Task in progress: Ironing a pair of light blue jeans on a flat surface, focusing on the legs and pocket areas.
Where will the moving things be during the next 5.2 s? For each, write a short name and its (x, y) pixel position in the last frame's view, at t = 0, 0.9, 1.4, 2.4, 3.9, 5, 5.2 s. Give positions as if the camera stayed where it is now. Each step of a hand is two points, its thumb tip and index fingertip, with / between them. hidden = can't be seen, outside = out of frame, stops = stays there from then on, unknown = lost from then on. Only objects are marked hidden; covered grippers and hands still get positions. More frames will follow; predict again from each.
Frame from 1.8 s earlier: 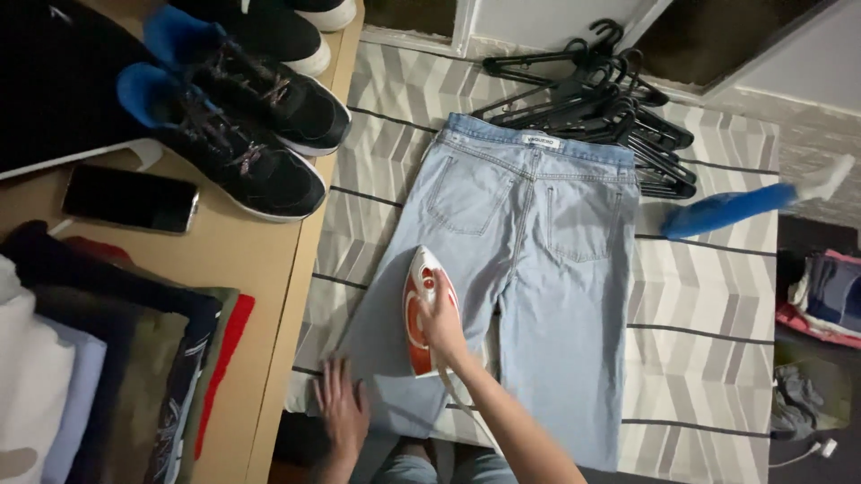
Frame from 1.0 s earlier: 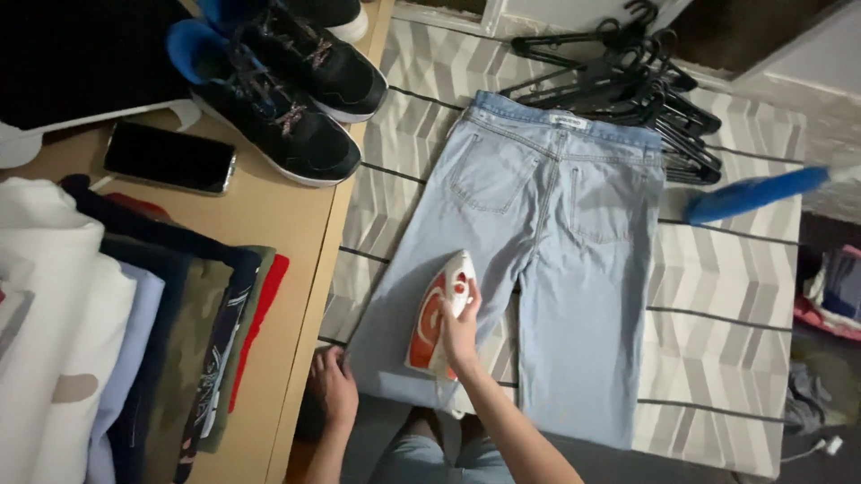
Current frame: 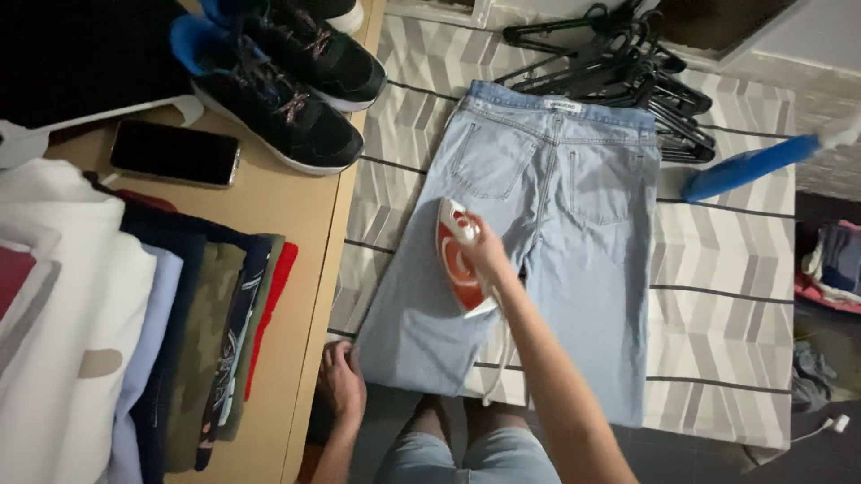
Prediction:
orange and white iron: (464, 258) (461, 297) (457, 300) (454, 302) (404, 375) (472, 282) (448, 335)
left hand: (355, 349)/(351, 347) (352, 363)/(341, 359) (383, 413)/(370, 391) (353, 395)/(340, 373) (328, 406)/(331, 383) (353, 390)/(356, 365) (352, 388)/(348, 364)
right hand: (456, 240)/(463, 216) (434, 305)/(439, 274) (441, 300)/(432, 266) (438, 290)/(442, 261) (391, 359)/(413, 328) (471, 252)/(493, 234) (438, 310)/(452, 290)

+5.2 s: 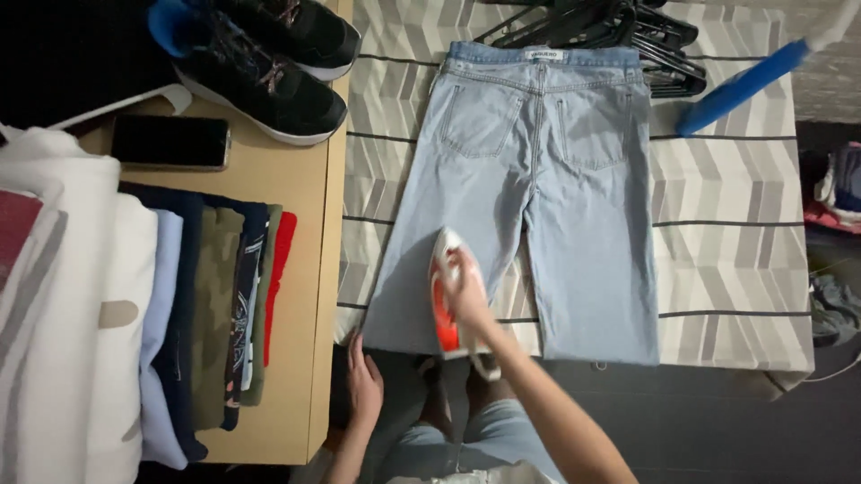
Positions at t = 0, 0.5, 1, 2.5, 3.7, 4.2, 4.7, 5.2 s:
orange and white iron: (453, 293) (428, 246) (419, 274) (807, 232) (772, 273) stops
light blue jeans: (527, 195) (527, 195) (527, 195) (527, 195) (527, 195) (527, 195) (525, 217) (540, 234)
left hand: (367, 356)/(361, 334) (363, 360)/(359, 335) (364, 366)/(353, 338) (489, 311)/(475, 290) (529, 364)/(526, 359) (547, 374)/(527, 355) (565, 369)/(548, 363) (577, 296)/(589, 288)
right hand: (441, 269)/(453, 250) (415, 213)/(421, 205) (403, 251)/(409, 235) (809, 246)/(852, 224) (728, 330)/(754, 327) (628, 374)/(645, 359) (639, 391)/(643, 376) (723, 377)/(715, 348)

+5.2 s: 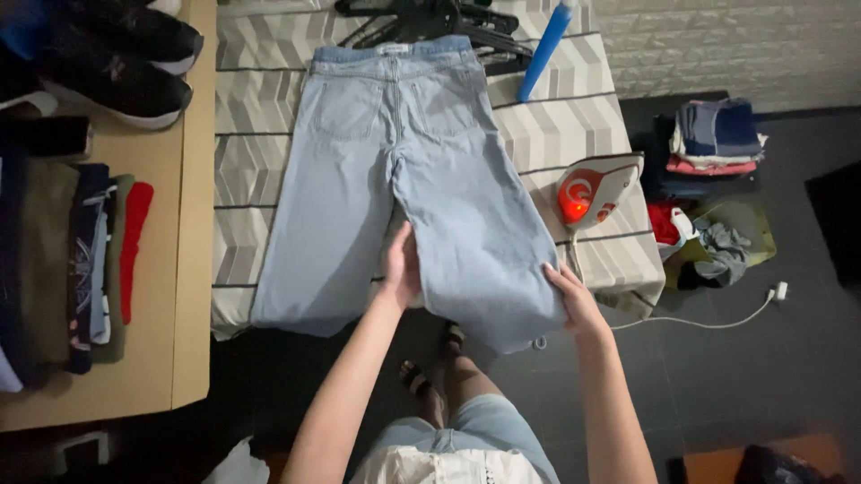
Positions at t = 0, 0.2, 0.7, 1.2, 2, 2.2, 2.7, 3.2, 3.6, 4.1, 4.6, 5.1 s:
orange and white iron: (595, 191) (595, 191) (595, 191) (595, 191) (595, 191) (595, 191) (595, 191) (595, 191) (571, 198) (515, 242) (497, 220) (491, 207)
light blue jeans: (398, 186) (401, 177) (403, 164) (405, 168) (405, 185) (399, 182) stops
left hand: (414, 218)/(433, 217) (408, 181)/(429, 186) (423, 150)/(426, 160) (411, 117)/(400, 117) (401, 164)/(377, 145) (432, 236)/(412, 224) (465, 288)/(442, 290) (443, 307)/(441, 304) (418, 275)/(410, 257) (430, 271)/(421, 242) stops
right hand: (539, 264)/(544, 250) (551, 245)/(555, 229) (570, 149)/(521, 179) (527, 82)/(522, 64) (485, 166)/(491, 163) (493, 205)/(507, 200) (515, 273)/(530, 267) (574, 236)/(611, 221) (573, 212)/(583, 203) (501, 234)/(513, 208) (487, 211)/(495, 186) (481, 195)/(491, 172)

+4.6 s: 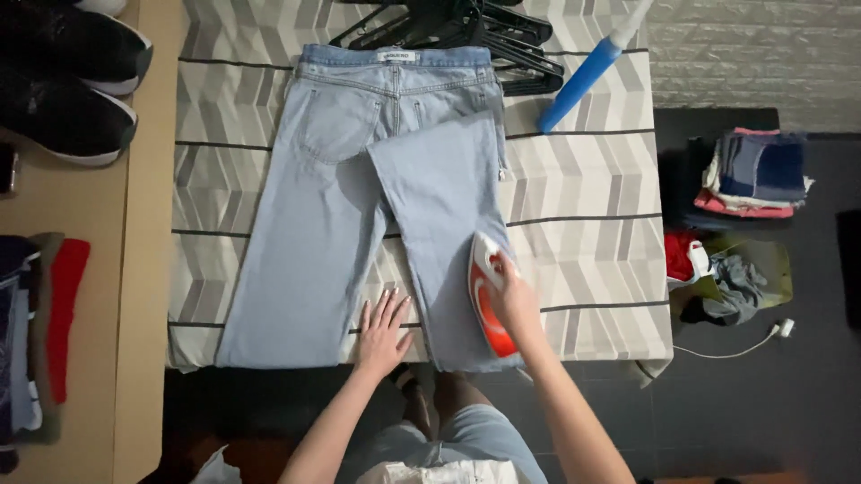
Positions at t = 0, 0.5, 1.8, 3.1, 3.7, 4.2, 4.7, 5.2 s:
orange and white iron: (494, 296) (489, 275) (445, 276) (470, 278) (475, 252) (446, 272) (473, 258) (498, 334)
right hand: (483, 283)/(496, 251) (479, 259)/(494, 231) (423, 262)/(427, 229) (466, 259)/(488, 236) (475, 228)/(501, 210) (422, 263)/(424, 229) (469, 238)/(489, 214) (488, 323)/(509, 293)

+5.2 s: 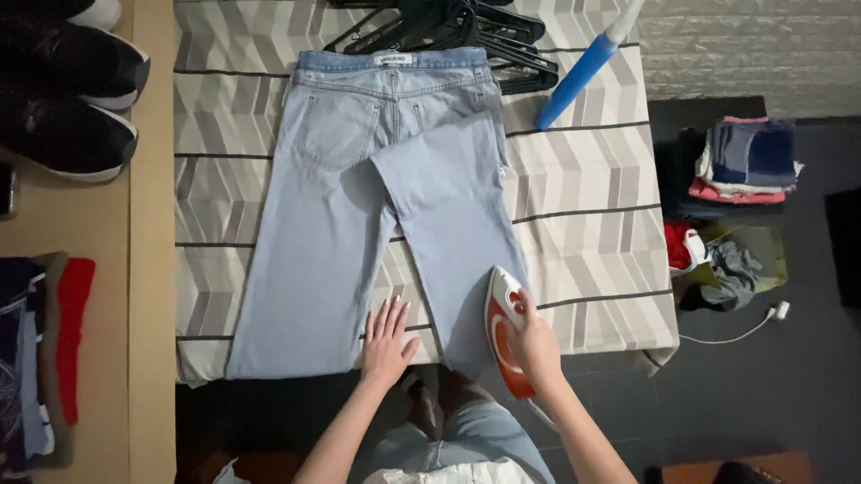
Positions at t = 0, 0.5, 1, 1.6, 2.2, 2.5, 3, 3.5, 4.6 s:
orange and white iron: (511, 332) (496, 256) (512, 351) (452, 276) (488, 361) (473, 324) (504, 291) (510, 294) (618, 231)
left hand: (418, 338)/(408, 304) (420, 337)/(410, 305) (420, 338)/(410, 304) (421, 336)/(407, 309) (419, 337)/(410, 305) (421, 337)/(409, 305) (420, 337)/(410, 303) (422, 339)/(411, 304) (450, 343)/(436, 316)
right hand: (500, 322)/(519, 291) (487, 238)/(501, 209) (500, 343)/(509, 304) (434, 263)/(442, 231) (468, 358)/(475, 319) (451, 316)/(461, 280) (499, 274)/(518, 249) (496, 276)/(506, 247) (617, 235)/(657, 212)

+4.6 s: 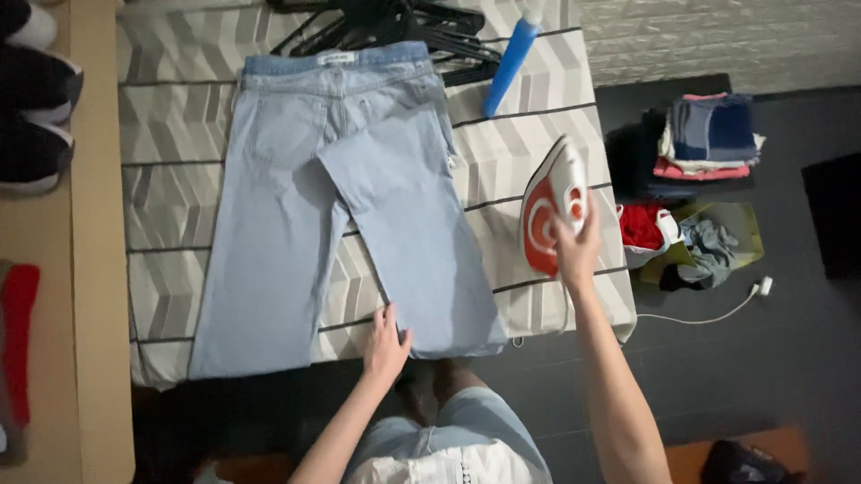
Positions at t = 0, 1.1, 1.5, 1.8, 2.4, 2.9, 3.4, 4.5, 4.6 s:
orange and white iron: (554, 208) (559, 241) (559, 241) (559, 241) (559, 241) (559, 241) (557, 238) (471, 274) (475, 274)
left hand: (409, 332)/(395, 306) (408, 285)/(386, 285) (416, 270)/(407, 276) (399, 273)/(407, 270) (385, 198)/(365, 186) (429, 295)/(409, 292) (431, 325)/(409, 315) (427, 338)/(428, 324) (423, 341)/(424, 325)
right hand: (554, 212)/(590, 187) (543, 281)/(589, 264) (489, 314)/(496, 300) (488, 310)/(494, 300) (462, 243)/(479, 242) (486, 288)/(500, 276) (531, 256)/(543, 264) (454, 291)/(457, 271) (474, 297)/(468, 273)

